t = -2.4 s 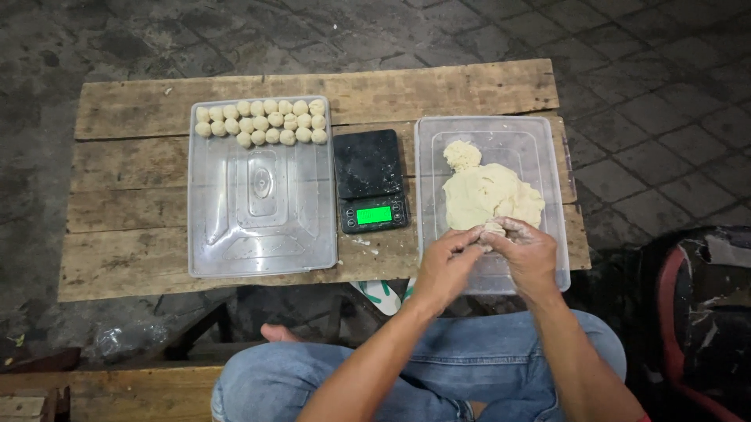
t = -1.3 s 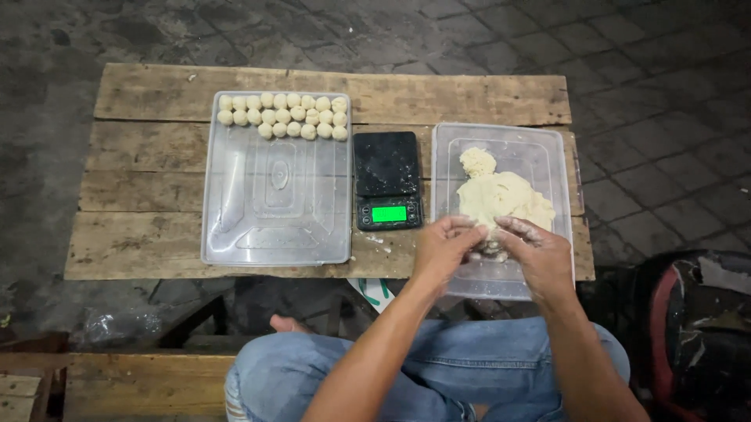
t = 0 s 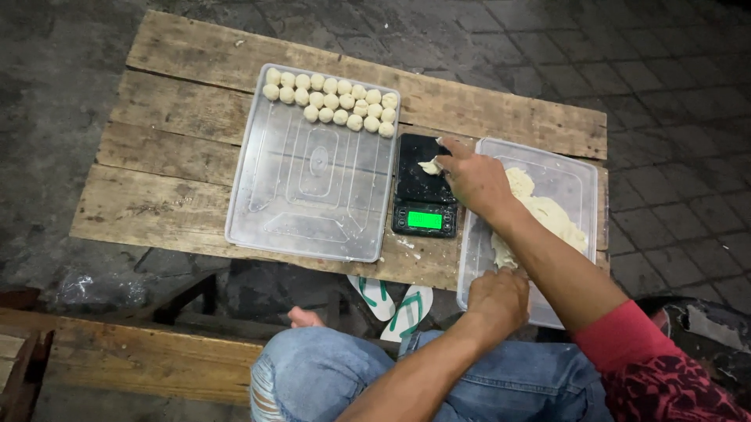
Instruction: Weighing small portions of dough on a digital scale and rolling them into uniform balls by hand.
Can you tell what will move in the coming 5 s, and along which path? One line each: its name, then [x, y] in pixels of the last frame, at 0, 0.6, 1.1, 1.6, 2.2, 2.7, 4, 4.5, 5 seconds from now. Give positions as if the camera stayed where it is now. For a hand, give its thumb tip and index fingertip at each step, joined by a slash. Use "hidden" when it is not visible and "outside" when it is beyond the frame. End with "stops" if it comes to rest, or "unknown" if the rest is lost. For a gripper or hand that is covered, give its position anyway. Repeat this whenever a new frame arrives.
left hand: [523, 301]/[515, 284] [507, 289]/[502, 288] [500, 286]/[494, 280] [510, 294]/[502, 279] [501, 293]/[499, 278] [492, 286]/[495, 283] [430, 268]/[429, 274] [458, 288]/[458, 298] [454, 282]/[456, 294]
right hand: [451, 175]/[439, 160] [556, 246]/[573, 236] [575, 276]/[586, 270] [551, 281]/[568, 277] [568, 295]/[577, 271] [614, 295]/[617, 279] [489, 196]/[493, 188] [434, 167]/[435, 155] [442, 168]/[441, 156]

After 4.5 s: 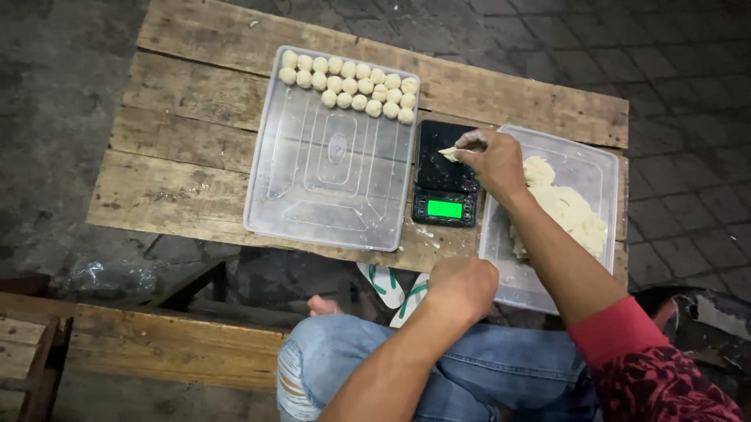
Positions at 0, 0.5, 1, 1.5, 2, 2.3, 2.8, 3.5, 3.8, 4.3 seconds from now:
left hand: [479, 279]/[479, 289] [476, 273]/[477, 286] [443, 212]/[440, 209] [439, 187]/[439, 187] [440, 185]/[438, 182] [445, 191]/[443, 189] [460, 204]/[458, 202] [463, 206]/[458, 202] [463, 206]/[460, 202] [440, 156]/[434, 152]
right hand: [455, 156]/[456, 144] [463, 158]/[462, 145] [526, 185]/[532, 177] [544, 214]/[550, 204] [503, 179]/[507, 168] [530, 192]/[540, 186] [527, 266]/[547, 271] [548, 269]/[553, 271] [579, 267]/[576, 262] [478, 177]/[484, 167]

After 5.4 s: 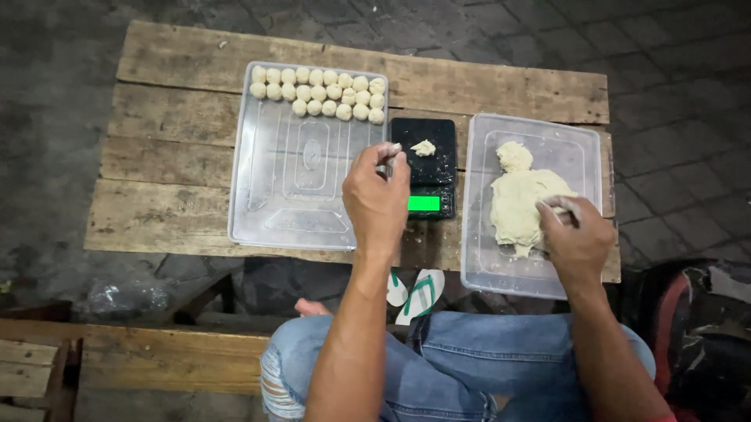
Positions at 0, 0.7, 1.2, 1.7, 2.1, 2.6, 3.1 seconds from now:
large pale dough mass: [526, 207] [526, 207] [526, 207] [526, 207] [526, 207] [526, 207] [543, 204]
small dough portion: [424, 148] [440, 150] [445, 151] [451, 152] stops
left hand: [398, 156]/[396, 150] [430, 155]/[431, 141] [441, 166]/[427, 159] [428, 171]/[421, 169] [462, 171]/[452, 168] [541, 228]/[533, 220] [575, 214]/[573, 208]
right hand: [537, 204]/[549, 200] [574, 219]/[582, 217] [574, 213]/[581, 212] [576, 214]/[581, 213] [576, 216]/[581, 212] [562, 222]/[564, 216] [606, 208]/[611, 199]

